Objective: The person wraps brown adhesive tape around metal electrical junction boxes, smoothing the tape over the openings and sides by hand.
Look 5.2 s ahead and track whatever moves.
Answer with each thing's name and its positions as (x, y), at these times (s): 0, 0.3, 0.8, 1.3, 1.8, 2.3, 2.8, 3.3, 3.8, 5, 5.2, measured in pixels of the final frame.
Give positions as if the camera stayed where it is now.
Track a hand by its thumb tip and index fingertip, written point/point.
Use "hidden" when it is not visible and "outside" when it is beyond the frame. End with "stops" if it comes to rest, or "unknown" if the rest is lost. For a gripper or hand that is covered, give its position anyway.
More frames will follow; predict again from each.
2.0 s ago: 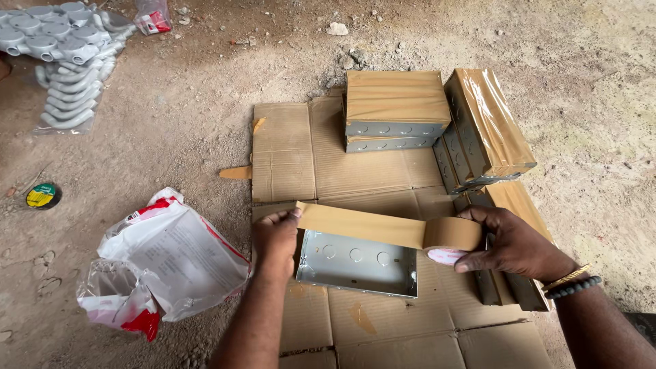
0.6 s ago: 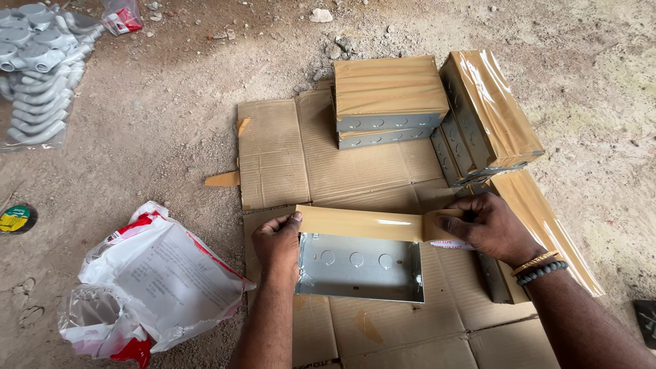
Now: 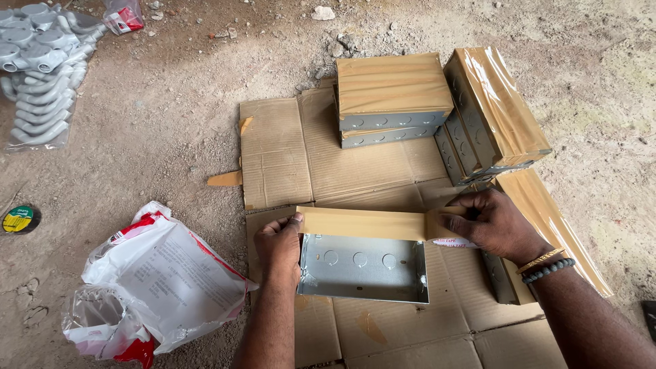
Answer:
left hand: (298, 215)/(300, 217) (298, 215)/(301, 218) (299, 215)/(300, 218) (299, 216)/(300, 218) (298, 214)/(301, 219) (303, 218)/(296, 237) (295, 230)/(300, 218) (326, 237)/(302, 199) (324, 247)/(318, 213) (308, 234)/(309, 213) (300, 240)/(293, 233)
right hand: (446, 222)/(443, 215) (445, 222)/(442, 214) (442, 222)/(442, 214) (442, 225)/(444, 215) (441, 223)/(441, 221) (441, 225)/(441, 222) (438, 225)/(438, 223) (439, 225)/(440, 222) (439, 223)/(437, 221) (439, 222)/(439, 225) (439, 224)/(437, 229)

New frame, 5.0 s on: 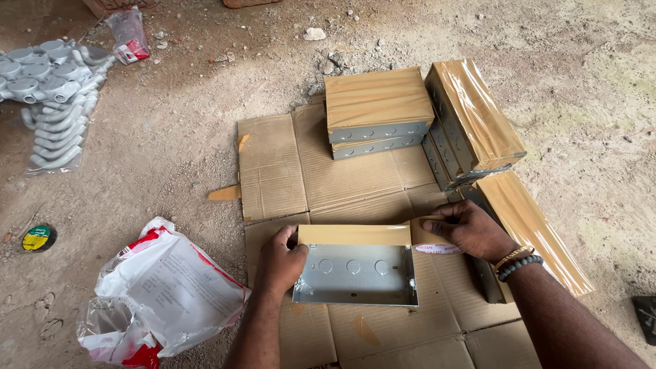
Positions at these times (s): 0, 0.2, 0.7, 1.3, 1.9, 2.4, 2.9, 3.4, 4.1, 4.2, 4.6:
open metal junction box: (355, 265) (350, 264) (301, 270) (284, 263) (295, 272) (294, 271) (291, 272) (294, 267) (290, 263) stops
roll of brown tape: (436, 235) (433, 234) (395, 289) (409, 309) (418, 320) (417, 320) (417, 318) (415, 323) (413, 317) stops
metal nail: hidden hidden (382, 314) (382, 314) hidden hidden hidden hidden (374, 270) (376, 269) (381, 264)
left hand: (302, 242)/(303, 222) (296, 248)/(290, 242) (249, 232)/(252, 226) (366, 276)/(355, 245) (397, 302)/(359, 255) (399, 304)/(361, 266) (403, 312)/(360, 265) (406, 314)/(362, 263) (400, 308)/(360, 259) (400, 307)/(361, 259) (406, 316)/(358, 256)
right hand: (426, 227)/(427, 230) (427, 229)/(426, 234) (384, 276)/(388, 276) (383, 293)/(405, 298) (398, 364)/(386, 333) outside/(393, 365) outside/(389, 356) (416, 324)/(401, 314) (376, 269)/(384, 268) (377, 269)/(387, 270) (385, 262)/(387, 263)

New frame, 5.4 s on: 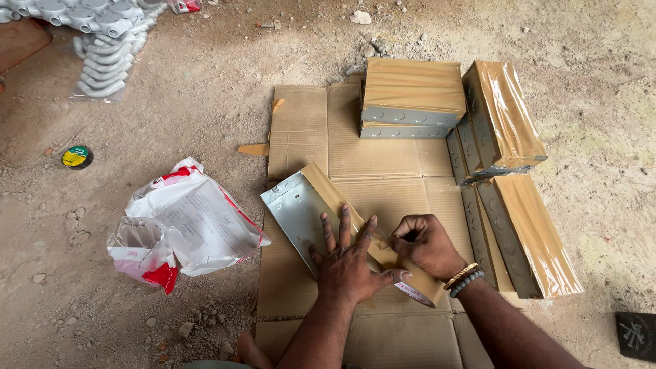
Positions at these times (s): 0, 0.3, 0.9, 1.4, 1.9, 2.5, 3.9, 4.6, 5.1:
open metal junction box: (313, 216) (315, 217) (316, 215) (317, 202) (321, 203) (322, 200) (335, 192) stops
roll of brown tape: (419, 283) (418, 284) (421, 287) (427, 291) (427, 291) (427, 291) (376, 258) (407, 251) (432, 245)
metal nail: (392, 240) hidden hidden hidden hidden hidden (406, 240) stops
left hand: (410, 284)/(371, 218) (408, 282)/(372, 219) (408, 285)/(368, 216) (392, 233)/(349, 183) (386, 225)/(334, 192) (372, 231)/(348, 197) (348, 226)/(346, 228) (371, 208)/(367, 211) (283, 158)/(283, 163)
right hand: (393, 244)/(395, 245) (385, 247)/(393, 249) (386, 255)/(389, 255) (414, 253)/(415, 244) (413, 253)/(416, 248) (414, 248)/(418, 236) (371, 288)/(371, 260) (412, 287)/(406, 258) (442, 253)/(436, 248)

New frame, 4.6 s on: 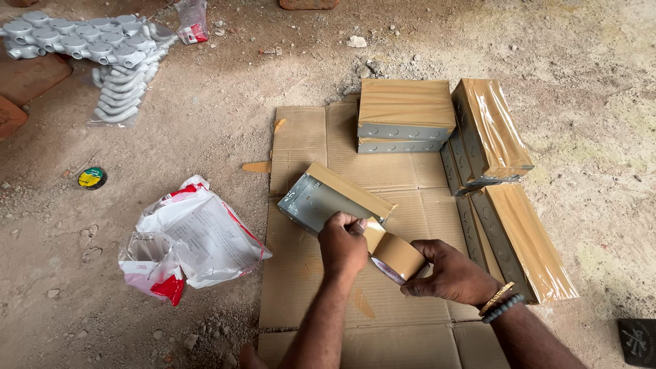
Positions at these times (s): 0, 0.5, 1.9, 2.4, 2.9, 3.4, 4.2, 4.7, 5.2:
roll of brown tape: (398, 258) (422, 251) (444, 253) (457, 257) (462, 251) (442, 274) (438, 273) (436, 272) (440, 279)
left hand: (363, 218)/(360, 222) (279, 174)/(279, 178) (288, 165)/(287, 170) (290, 164)/(288, 171) (288, 157)/(286, 165) (294, 161)/(290, 167) (296, 164)/(292, 169) (298, 174)/(297, 174) (303, 184)/(306, 172)
right hand: (404, 292)/(398, 265) (431, 259)/(427, 255) (433, 240)/(453, 248) (451, 246)/(466, 254) (460, 241)/(471, 257) (434, 260)/(457, 267) (426, 257)/(448, 266) (423, 256)/(446, 265) (426, 264)/(446, 270)

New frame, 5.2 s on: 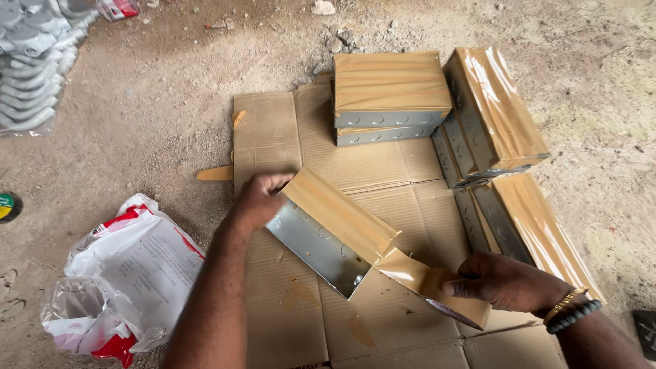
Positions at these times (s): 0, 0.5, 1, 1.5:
open metal junction box: (328, 232) (344, 240) (339, 239) (339, 245)
roll of brown tape: (457, 298) (457, 330) (456, 334) (466, 350)
left hand: (286, 193)/(289, 177) (315, 230)/(298, 199) (448, 314)/(392, 259) (458, 327)/(397, 260)
right hand: (443, 286)/(463, 285) (451, 321)/(459, 310) (459, 313)/(461, 308) (425, 268)/(424, 264)

